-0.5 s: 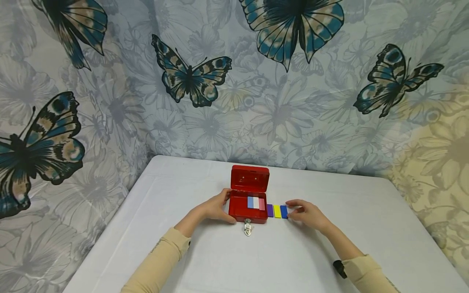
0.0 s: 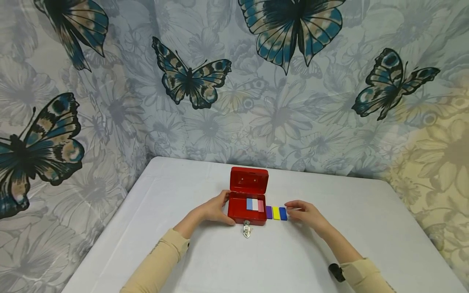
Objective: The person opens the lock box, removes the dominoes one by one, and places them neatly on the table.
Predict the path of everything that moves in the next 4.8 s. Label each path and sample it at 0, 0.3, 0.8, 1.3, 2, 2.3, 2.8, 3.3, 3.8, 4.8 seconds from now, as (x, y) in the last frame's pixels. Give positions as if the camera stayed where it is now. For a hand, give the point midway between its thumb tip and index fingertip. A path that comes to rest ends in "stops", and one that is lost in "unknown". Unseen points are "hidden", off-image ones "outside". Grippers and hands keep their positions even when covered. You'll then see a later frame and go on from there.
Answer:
right hand: (293, 209) (291, 206) (283, 203) (275, 199) (262, 199) (258, 200) (254, 203) stops

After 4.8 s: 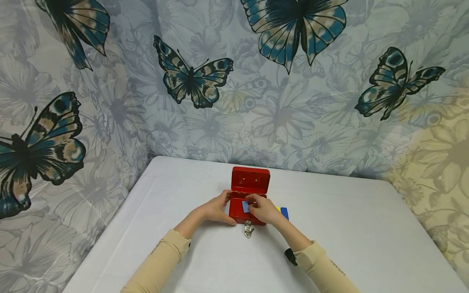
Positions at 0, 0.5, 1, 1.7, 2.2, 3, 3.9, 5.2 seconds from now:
light blue domino: (245, 207) (242, 208) (238, 209) (235, 210) (235, 209) (235, 208) (240, 207) (259, 204)
right hand: (254, 205) (250, 206) (246, 207) (241, 209) (241, 210) (241, 210) (245, 209) (265, 205)

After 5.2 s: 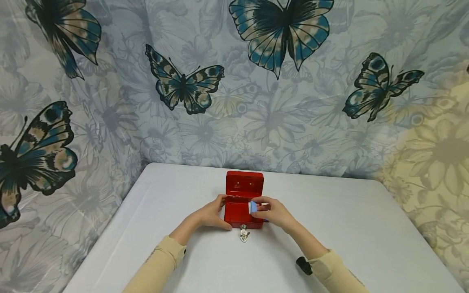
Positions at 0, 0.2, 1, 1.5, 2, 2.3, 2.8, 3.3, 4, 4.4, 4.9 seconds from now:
light blue domino: (254, 207) (258, 207) (276, 209) (284, 212) (287, 213) stops
right hand: (259, 208) (264, 208) (281, 210) (290, 214) (292, 216) (292, 217) (292, 217) (292, 217) (293, 216) (294, 212) (292, 207)

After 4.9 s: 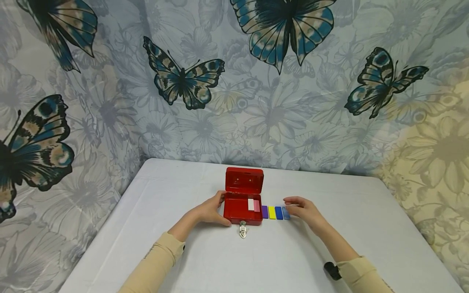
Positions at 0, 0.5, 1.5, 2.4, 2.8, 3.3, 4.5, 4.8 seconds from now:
white domino: (251, 204) (251, 204) (251, 204) (250, 204) (248, 205) (245, 206) (241, 208) (238, 208)
right hand: (292, 204) (285, 200) (260, 200) (254, 204) (253, 205) (250, 206) (247, 209) (245, 210)

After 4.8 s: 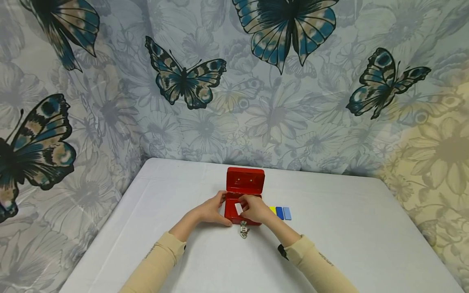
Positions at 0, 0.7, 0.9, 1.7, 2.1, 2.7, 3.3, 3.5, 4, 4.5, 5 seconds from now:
white domino: (239, 208) (232, 209) (231, 209) (231, 208) (231, 208) (234, 207) (239, 205) (241, 204) (251, 201) (264, 202) (279, 204)
right hand: (246, 210) (239, 210) (237, 210) (236, 211) (236, 210) (239, 209) (244, 206) (246, 206) (257, 203) (271, 203) (285, 205)

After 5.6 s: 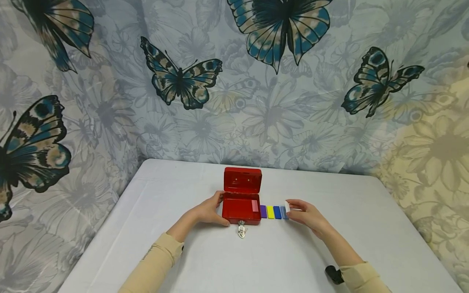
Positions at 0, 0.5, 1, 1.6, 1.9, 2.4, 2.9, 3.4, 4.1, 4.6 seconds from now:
right hand: (294, 208) (300, 211) (298, 213) (298, 214) (299, 214) (299, 214) (300, 211) (295, 206) (283, 200) (274, 199)

